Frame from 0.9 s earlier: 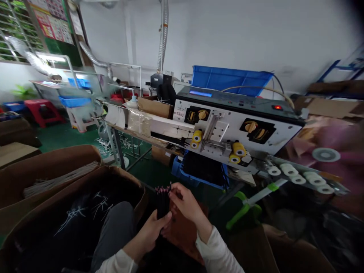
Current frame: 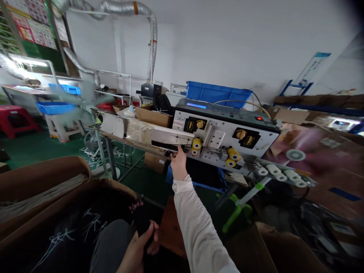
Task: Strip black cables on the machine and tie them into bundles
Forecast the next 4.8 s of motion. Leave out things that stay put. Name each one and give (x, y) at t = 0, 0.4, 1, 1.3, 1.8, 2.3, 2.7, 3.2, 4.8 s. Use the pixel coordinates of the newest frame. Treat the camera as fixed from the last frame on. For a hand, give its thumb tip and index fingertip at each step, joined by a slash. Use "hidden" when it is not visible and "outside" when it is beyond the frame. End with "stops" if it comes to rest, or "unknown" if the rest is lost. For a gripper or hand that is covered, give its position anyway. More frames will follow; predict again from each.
large bundle of black cables with pink tips: (142, 224) (141, 227) (144, 224) (155, 194) (169, 212) (170, 232) (175, 249) (173, 248) hidden
small bunch of black cables: (166, 146) (168, 145) (167, 219) (176, 235) (200, 231) (182, 222) (183, 231) hidden hidden
left hand: (154, 223)/(157, 228) (152, 224)/(155, 228) (151, 200)/(152, 202) (161, 169)/(160, 173) (177, 194)/(178, 198) (179, 220)/(183, 219) (185, 240)/(190, 237) (181, 243)/(187, 240) unknown
right hand: (179, 146)/(180, 148) (182, 143)/(179, 145) (193, 214)/(185, 218) (199, 221)/(193, 227) (197, 220)/(194, 233) (179, 205)/(175, 207) (180, 219)/(177, 192) (174, 218)/(170, 203) unknown

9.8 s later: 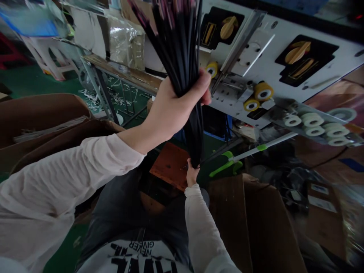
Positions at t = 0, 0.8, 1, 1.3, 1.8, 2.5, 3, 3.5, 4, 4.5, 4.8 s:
large bundle of black cables with pink tips: (191, 110) (164, 122) (158, 126) (124, 130) (136, 218) (153, 177) (154, 171) (159, 172) (161, 169) stops
left hand: (212, 76)/(212, 84) (170, 84)/(169, 90) (163, 93)/(161, 98) (105, 94)/(107, 102) unknown

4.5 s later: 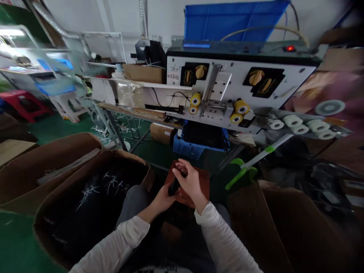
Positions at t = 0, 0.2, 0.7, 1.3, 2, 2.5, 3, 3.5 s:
large bundle of black cables with pink tips: (173, 190) (172, 189) (169, 187) (155, 178) (146, 179) (145, 177) (143, 180) (145, 180)
second small bunch of black cables: (165, 109) (165, 109) (165, 109) (159, 108) (174, 123) (178, 150) (182, 171) (184, 187)
left hand: (181, 194)/(179, 192) (180, 194)/(178, 192) (178, 192)/(176, 189) (161, 181)/(161, 183) (150, 180)/(153, 183) stops
right hand: (176, 169)/(178, 160) (175, 169)/(175, 163) (171, 169)/(167, 167) (169, 99)/(171, 107) (197, 123)/(187, 118) unknown

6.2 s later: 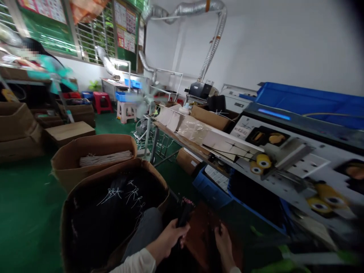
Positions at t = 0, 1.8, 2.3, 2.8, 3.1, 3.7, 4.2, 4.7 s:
large bundle of black cables with pink tips: (182, 224) (245, 180) (248, 181) (234, 189) (219, 179) (190, 181) (163, 184) outside
left hand: (191, 227)/(187, 228) (287, 148)/(284, 156) (298, 157)/(294, 157) (267, 165)/(266, 168) (248, 163)/(247, 165) (220, 163)/(216, 165) (170, 162)/(167, 165) (163, 235)/(160, 230)
right hand: (217, 228)/(217, 224) (192, 218)/(192, 213) (202, 219)/(199, 215) unknown

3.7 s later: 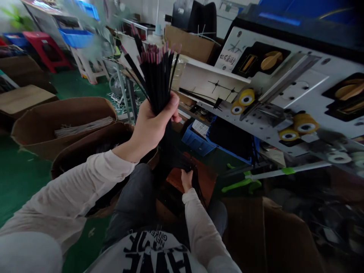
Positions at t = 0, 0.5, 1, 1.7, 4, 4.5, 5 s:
large bundle of black cables with pink tips: (164, 133) (131, 139) (155, 206) (176, 173) (167, 117) (139, 132) (114, 140)
left hand: (181, 95)/(178, 100) (112, 105)/(109, 111) (139, 183)/(141, 179) (189, 176)/(186, 177) (177, 97)/(183, 97) (148, 112)/(148, 111) (89, 120)/(83, 123)
right hand: (183, 164)/(182, 162) (186, 165)/(183, 167) (198, 195)/(195, 200) (189, 168)/(186, 149) (181, 165)/(181, 163) (181, 166)/(181, 165) (187, 167)/(185, 169)

